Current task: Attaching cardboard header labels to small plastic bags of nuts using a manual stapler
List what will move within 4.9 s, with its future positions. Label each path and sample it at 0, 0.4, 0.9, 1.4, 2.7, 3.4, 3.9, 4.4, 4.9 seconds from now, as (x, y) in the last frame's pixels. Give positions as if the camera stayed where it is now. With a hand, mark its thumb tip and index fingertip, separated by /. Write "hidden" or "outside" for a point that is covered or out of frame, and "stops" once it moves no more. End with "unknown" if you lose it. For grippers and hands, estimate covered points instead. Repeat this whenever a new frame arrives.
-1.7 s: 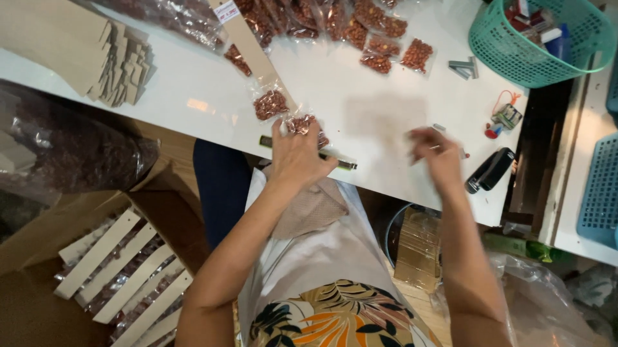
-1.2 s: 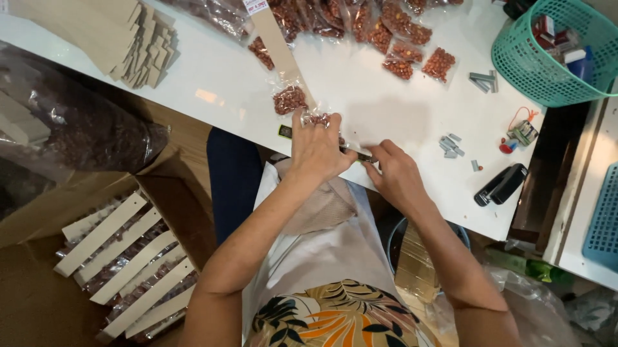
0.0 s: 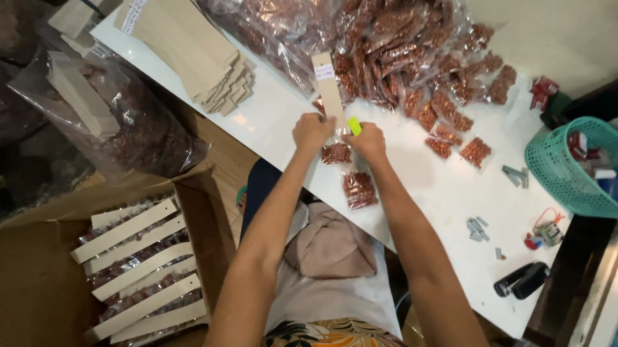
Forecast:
lime green stapler: (354, 126) (411, 149) (393, 167) (408, 165) (442, 164) (397, 147) (398, 139) (425, 150) (402, 161)
labelled cardboard header strip: (330, 99) (374, 121) (352, 123) (370, 120) (352, 122) (362, 121) (385, 122) (355, 135) (367, 135)
small bag of nuts: (336, 153) (376, 161) (361, 189) (363, 191) (360, 185) hidden hidden hidden hidden
small bag of nuts: (438, 147) (438, 147) (438, 147) (438, 147) (409, 157) (367, 182) (372, 189) (365, 184) hidden
small bag of nuts: (448, 135) (448, 135) (448, 135) (448, 135) (424, 152) (430, 160) (430, 160) (411, 155) (371, 180)
left hand: (337, 122)/(328, 125) (353, 182)/(355, 162) (345, 172)/(349, 163) (360, 173)/(361, 172) (348, 167)/(346, 160) (356, 165)/(359, 167) (366, 173)/(371, 173) (352, 165)/(354, 167) (358, 159)/(360, 160)
right hand: (340, 142)/(352, 133) (390, 146)/(396, 146) (372, 172)/(377, 168) (412, 140)/(396, 155) (428, 166)/(432, 159) (370, 154)/(383, 148) (394, 116)/(385, 134) (421, 162)/(415, 146) (379, 171)/(385, 154)

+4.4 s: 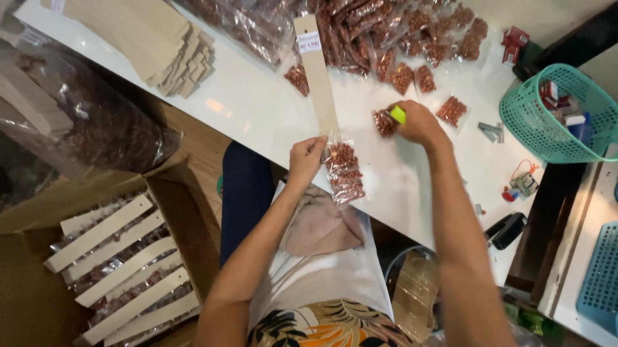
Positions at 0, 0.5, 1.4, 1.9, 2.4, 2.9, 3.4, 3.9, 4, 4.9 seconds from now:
lime green stapler: (398, 115) (373, 127) (367, 108) (415, 130) (416, 120) (401, 124) (395, 110) (379, 103) (378, 102) (384, 150)
labelled cardboard header strip: (323, 104) (336, 102) (348, 110) (326, 125) (327, 125) (336, 122) (345, 121) (359, 121) (355, 127) (334, 136)
small bag of nuts: (385, 121) (344, 150) (349, 160) (341, 157) (340, 156) hidden hidden hidden hidden hidden
small bag of nuts: hidden hidden (382, 126) (382, 126) (382, 126) (364, 158) (349, 152) (357, 156) (357, 153) (340, 153)
small bag of nuts: (451, 111) (451, 111) (451, 111) (451, 111) (451, 111) (451, 111) (451, 111) (451, 111) (451, 111) (351, 123)
left hand: (325, 138)/(328, 139) (330, 130)/(332, 131) (342, 146)/(345, 144) (324, 135)/(322, 132) (324, 134)/(323, 130) (326, 134)/(328, 130) (339, 135)/(342, 136) (350, 139)/(353, 139) (345, 138)/(348, 139) (327, 137)/(325, 135)
right hand: (395, 127)/(388, 112) (351, 140)/(356, 122) (361, 76)/(359, 98) (401, 136)/(409, 137) (403, 128)/(421, 117) (375, 135)/(381, 127) (399, 81)/(386, 99) (376, 73)/(370, 86) (375, 79)/(376, 92) (372, 153)/(380, 126)

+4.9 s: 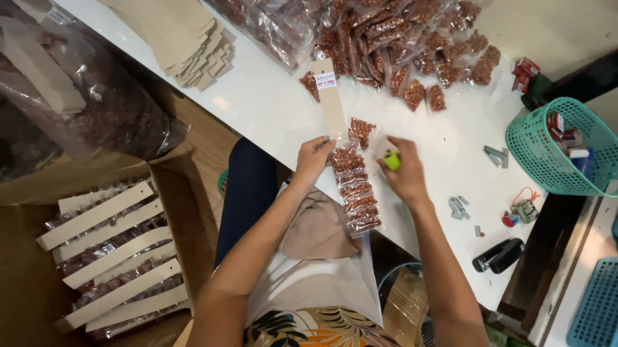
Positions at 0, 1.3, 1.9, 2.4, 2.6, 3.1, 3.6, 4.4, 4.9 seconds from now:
lime green stapler: (391, 161) (387, 110) (411, 101) (409, 130) (392, 126) (421, 122) (395, 108) (393, 135) (416, 107)
labelled cardboard header strip: (343, 143) (354, 137) (353, 153) (358, 152) (363, 149) (371, 152) (369, 156) (358, 157) (371, 166)
small bag of nuts: (361, 132) (355, 156) (354, 163) hidden hidden hidden hidden hidden hidden
small bag of nuts: (413, 94) (413, 94) (391, 127) (372, 155) (362, 151) (371, 153) (369, 156) hidden hidden
small bag of nuts: (436, 97) (436, 97) (436, 97) (436, 97) (436, 97) (436, 97) (436, 97) (363, 132) (382, 155)
left hand: (336, 143)/(334, 141) (347, 139)/(349, 137) (343, 145)/(345, 145) (349, 136)/(348, 136) (348, 128)/(354, 137) (364, 136)/(370, 140) (366, 137)/(369, 138) (342, 123)/(347, 125) (363, 136)/(368, 136)
right hand: (379, 163)/(389, 138) (397, 80)/(385, 95) (390, 103)/(414, 95) (382, 135)/(390, 128) (366, 133)/(373, 125) (441, 93)/(417, 107) (389, 76)/(397, 79) (368, 139)/(373, 135) (437, 79)/(414, 93)

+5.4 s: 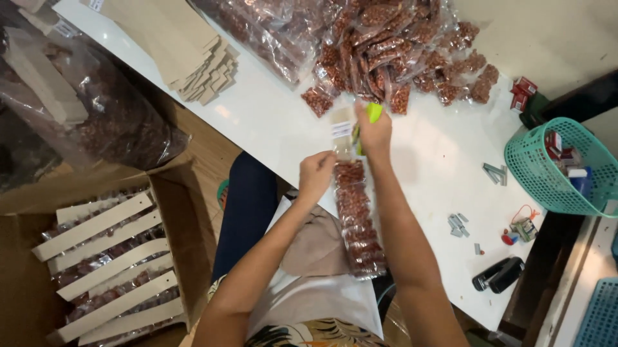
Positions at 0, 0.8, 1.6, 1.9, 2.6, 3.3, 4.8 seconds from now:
lime green stapler: (369, 120) (385, 141) (383, 132) (411, 147) (387, 203) (364, 193) (362, 188)
labelled cardboard header strip: (351, 189) (355, 191) (359, 202) (357, 209) (109, 327) (129, 329) (129, 329)
small bag of nuts: (399, 98) (352, 162) (362, 176) (356, 203) hidden hidden hidden
left hand: (333, 155)/(337, 153) (347, 143)/(347, 146) (357, 162)/(360, 160) (347, 183)/(353, 177) (166, 319)/(147, 285) (193, 19)/(122, 16) (132, 37)/(105, 17)
right hand: (350, 105)/(359, 117) (359, 146)/(365, 142) (394, 96)/(381, 120) (425, 119)/(413, 123) (383, 178)/(379, 187) (352, 181)/(358, 200) (352, 175)/(362, 196)

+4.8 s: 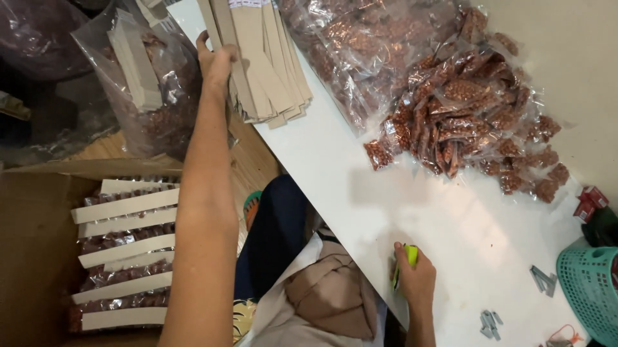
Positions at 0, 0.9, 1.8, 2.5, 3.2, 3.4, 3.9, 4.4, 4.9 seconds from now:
lime green stapler: (406, 260) (408, 258) (407, 109) (432, 174) (415, 226) (424, 244) (438, 254) (447, 236) (419, 195)
labelled cardboard header strip: hidden hidden hidden (304, 232) (310, 123) (389, 135) (414, 156) (472, 176) (405, 142)
bunch of cardboard strips: (230, 58) (238, 56) (328, 310) (335, 306) stops
small bag of nuts: hidden hidden hidden hidden (377, 226) (379, 263) (393, 263) (401, 255) (361, 225)
left hand: (232, 57)/(213, 33) (234, 54)/(202, 12) (299, 324)/(311, 294) (265, 284)/(264, 247) (315, 197)/(313, 189) (374, 216)/(372, 208) (391, 241)/(388, 233) (402, 248)/(407, 245) (365, 222)/(369, 219)
right hand: (398, 245)/(402, 268) (402, 243)/(400, 258) (419, 120)/(419, 98) (430, 181)/(437, 163) (380, 238)/(389, 209) (394, 245)/(397, 237) (405, 245)/(418, 239) (470, 206)/(454, 215) (402, 178)/(412, 184)

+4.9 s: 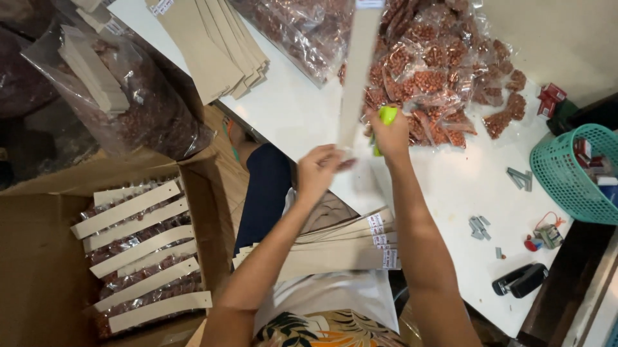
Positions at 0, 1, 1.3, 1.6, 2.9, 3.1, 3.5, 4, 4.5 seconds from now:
lime green stapler: (385, 121) (399, 144) (415, 143) (407, 137) (402, 144) (423, 137) (408, 131) (443, 138) (400, 137)
labelled cardboard header strip: (357, 72) (358, 75) (371, 77) (415, 82) (369, 89) (381, 92) (411, 98) (357, 109) (375, 102)
small bag of nuts: hidden (363, 169) (368, 171) (379, 175) hidden hidden hidden hidden hidden
small bag of nuts: hidden hidden hidden hidden (369, 167) (374, 169) (383, 177) (365, 170) hidden
small bag of nuts: hidden hidden hidden hidden hidden hidden hidden (459, 119) (374, 166)
left hand: (341, 158)/(344, 154) (359, 149)/(357, 146) (363, 150)/(362, 148) (375, 160)/(378, 156) (365, 147)/(363, 149) (369, 154)/(370, 153) (379, 161)/(382, 161) (355, 149)/(355, 149) (358, 151)/(366, 145)
right hand: (365, 110)/(377, 114) (375, 148)/(380, 141) (407, 131)/(405, 133) (421, 100)/(408, 112) (378, 146)/(385, 139) (433, 108)/(418, 122) (413, 109)/(432, 115) (437, 144)/(444, 127) (376, 150)/(385, 136)

